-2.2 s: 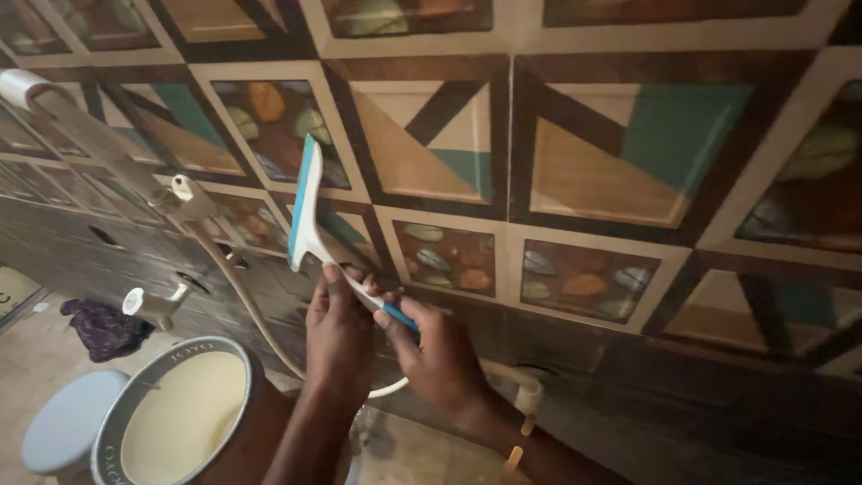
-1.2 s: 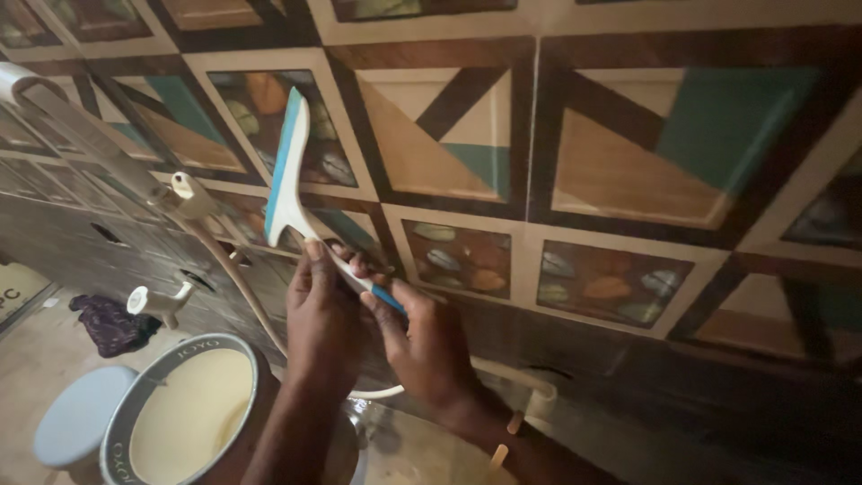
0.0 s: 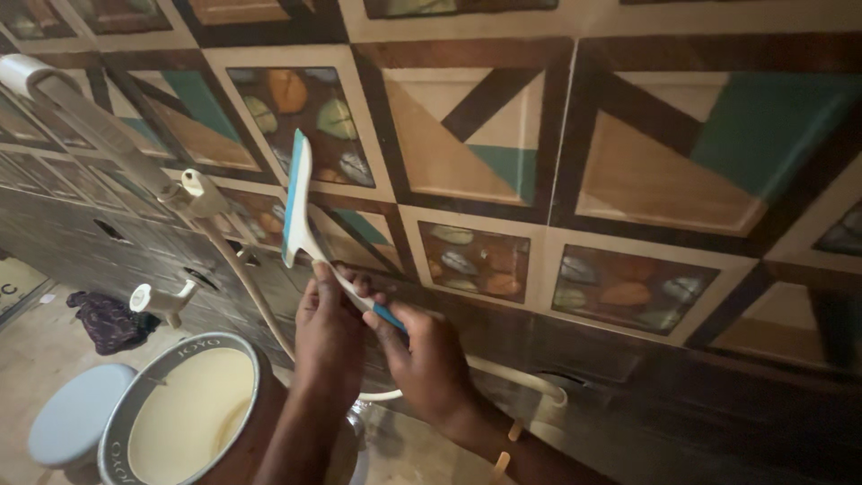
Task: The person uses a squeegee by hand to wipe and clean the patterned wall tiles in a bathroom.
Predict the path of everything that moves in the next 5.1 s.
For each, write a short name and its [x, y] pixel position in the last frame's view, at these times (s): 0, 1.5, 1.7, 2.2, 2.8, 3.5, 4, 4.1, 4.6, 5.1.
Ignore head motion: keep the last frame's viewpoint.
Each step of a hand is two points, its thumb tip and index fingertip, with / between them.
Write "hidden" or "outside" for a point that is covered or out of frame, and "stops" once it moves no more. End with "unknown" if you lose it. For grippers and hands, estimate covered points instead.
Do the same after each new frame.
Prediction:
white and blue squeegee: [302, 234] [330, 200] [351, 229] [368, 271] [371, 250] [377, 189] [381, 182] [382, 191] [377, 244] [376, 230]
left hand: [317, 263]/[351, 278] [339, 247]/[370, 267] [349, 268]/[371, 270] [363, 303]/[379, 315] [362, 282]/[378, 297] [366, 231]/[387, 256] [372, 230]/[397, 263] [370, 238]/[397, 268] [374, 286]/[403, 312] [376, 285]/[410, 310]
right hand: [366, 315]/[374, 308] [374, 303]/[359, 299] [371, 321]/[358, 314] [360, 350]/[355, 338] [362, 338]/[355, 327] [367, 303]/[354, 286] [377, 309]/[365, 291] [380, 309]/[368, 287] [392, 343]/[381, 340] [405, 341]/[393, 298]

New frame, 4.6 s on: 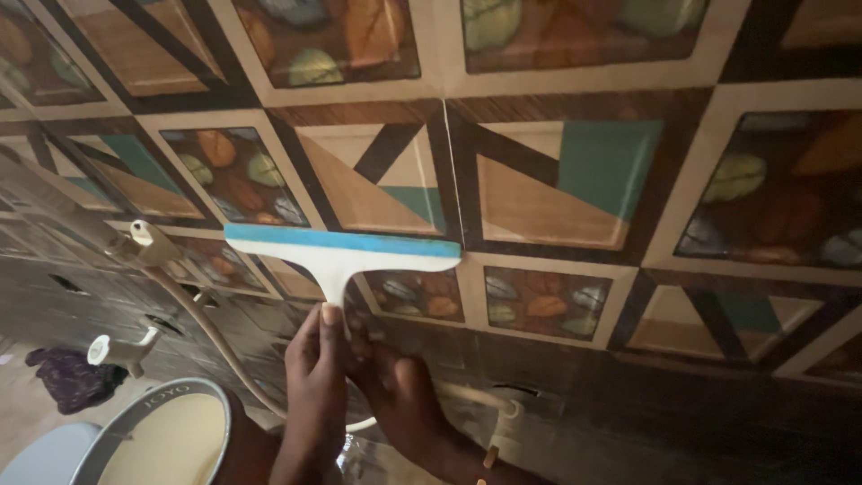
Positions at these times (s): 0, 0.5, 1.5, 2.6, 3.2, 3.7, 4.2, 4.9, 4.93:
white and blue squeegee: [334, 271] [330, 258] [256, 244] [243, 243] [251, 247] [287, 237] [248, 244] [272, 253] [269, 252]
left hand: [330, 308]/[358, 331] [330, 307]/[363, 329] [268, 276]/[303, 277] [250, 262]/[226, 225] [255, 266]/[231, 230] [299, 263]/[257, 214] [271, 283]/[219, 224] [298, 311]/[246, 233] [298, 313]/[246, 234]
right hand: [349, 361]/[340, 360] [358, 357]/[349, 319] [329, 325]/[331, 328] [307, 323]/[298, 282] [325, 309]/[318, 287] [370, 303]/[371, 275] [313, 295]/[303, 262] [346, 308]/[331, 269] [346, 308]/[331, 269]

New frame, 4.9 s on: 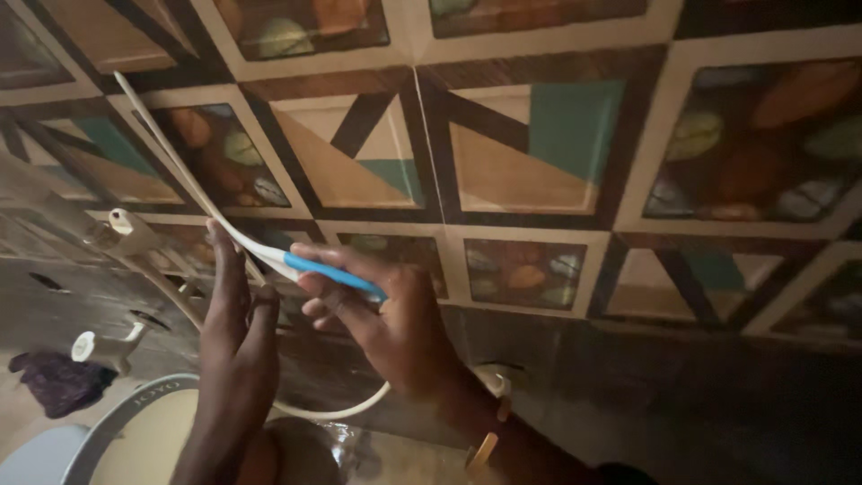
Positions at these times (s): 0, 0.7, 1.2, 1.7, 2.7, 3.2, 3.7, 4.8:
white and blue squeegee: [234, 234] [182, 225] [115, 173] [89, 178] [67, 202] [72, 223] [67, 193] [44, 241]
left hand: [269, 297]/[212, 220] [266, 297]/[195, 229] [254, 274]/[177, 209] [264, 278]/[180, 220] [253, 292]/[174, 243] [289, 285]/[197, 250] [281, 305]/[202, 264] [266, 320]/[198, 271]
right hand: [310, 285]/[295, 249] [288, 265]/[228, 221] [185, 129]/[99, 95] [157, 98]/[44, 97] [128, 93]/[38, 106] [143, 140]/[36, 145] [139, 108]/[36, 84] [108, 170]/[47, 166]

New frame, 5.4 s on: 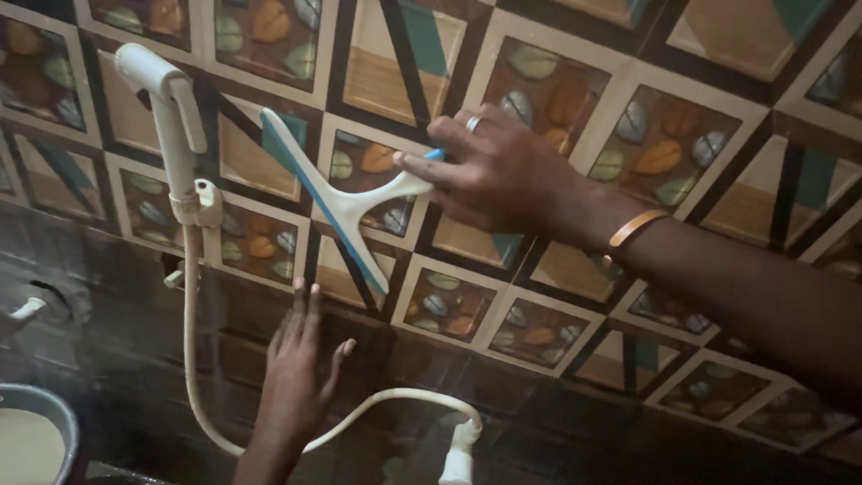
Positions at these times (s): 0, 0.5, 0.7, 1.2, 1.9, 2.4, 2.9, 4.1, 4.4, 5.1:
white and blue squeegee: [347, 207] [314, 220] [310, 223] [368, 197] [313, 224] [366, 211] [344, 209] [337, 210] [314, 225] [352, 235]
left hand: [347, 343]/[309, 282] [345, 332]/[305, 274] [343, 333]/[305, 273] [348, 330]/[310, 272] [345, 329]/[304, 270] [350, 332]/[315, 271] [347, 331]/[308, 269] [319, 297]/[295, 241] [339, 295]/[292, 239] [386, 321]/[344, 264]
right hand: [428, 202]/[403, 159] [380, 211]/[357, 174] [375, 218]/[352, 179] [458, 193]/[431, 151] [380, 216]/[360, 182] [453, 208]/[424, 168] [424, 202]/[401, 166] [416, 207]/[396, 173] [388, 219]/[367, 186] [431, 232]/[409, 201]

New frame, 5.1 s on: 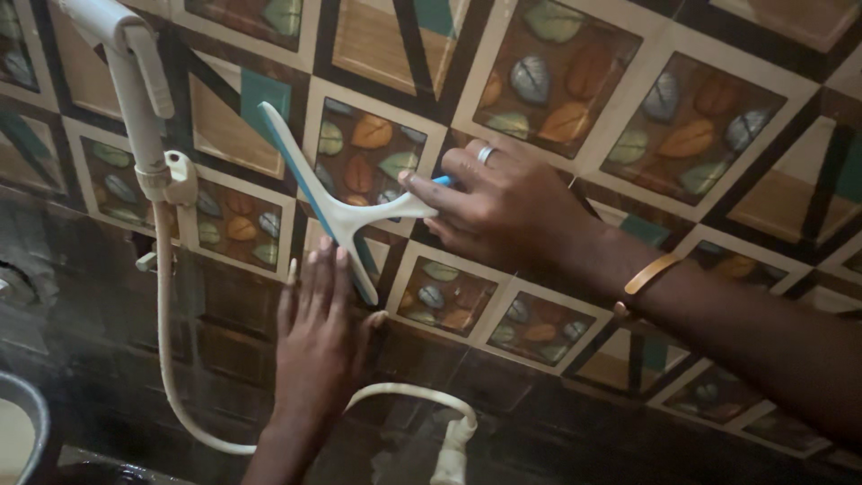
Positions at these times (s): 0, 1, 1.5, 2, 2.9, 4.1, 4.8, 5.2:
white and blue squeegee: [345, 218] [310, 215] [314, 211] [283, 192] [338, 204] [339, 222] [307, 238] [292, 226]
left hand: [382, 312]/[335, 250] [361, 294]/[300, 221] [365, 296]/[304, 220] [343, 273]/[271, 197] [390, 294]/[326, 214] [387, 306]/[328, 231] [361, 317]/[296, 247] [350, 302]/[280, 233]
right hand: [434, 217]/[410, 181] [393, 231]/[368, 183] [394, 236]/[364, 198] [369, 216]/[335, 179] [424, 227]/[397, 192] [418, 248]/[396, 213] [383, 254]/[363, 223] [362, 247]/[346, 208]

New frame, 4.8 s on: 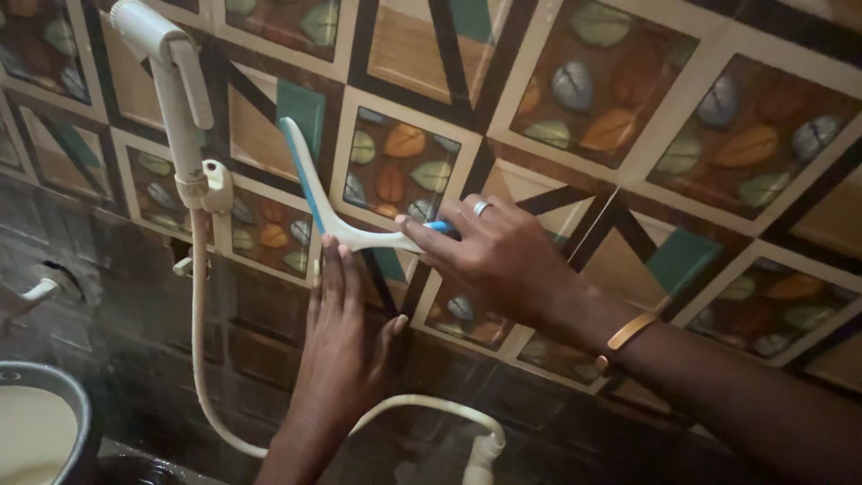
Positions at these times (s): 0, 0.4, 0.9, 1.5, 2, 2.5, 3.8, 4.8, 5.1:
white and blue squeegee: [347, 236] [333, 224] [352, 201] [407, 208] [416, 237] [382, 254] [308, 203] [414, 217] [419, 238]
left hand: [400, 316]/[337, 245] [388, 300]/[321, 230] [410, 283]/[341, 207] [455, 304]/[394, 218] [456, 338]/[405, 246] [430, 344]/[372, 261] [371, 282]/[294, 210] [463, 317]/[407, 222] [461, 341]/[412, 235]
right hand: [424, 253]/[404, 222] [403, 246]/[387, 206] [435, 234]/[412, 183] [492, 242]/[475, 198] [511, 268]/[482, 225] [475, 283]/[443, 244] [388, 229]/[367, 184] [503, 255]/[487, 208] [510, 275]/[493, 235]

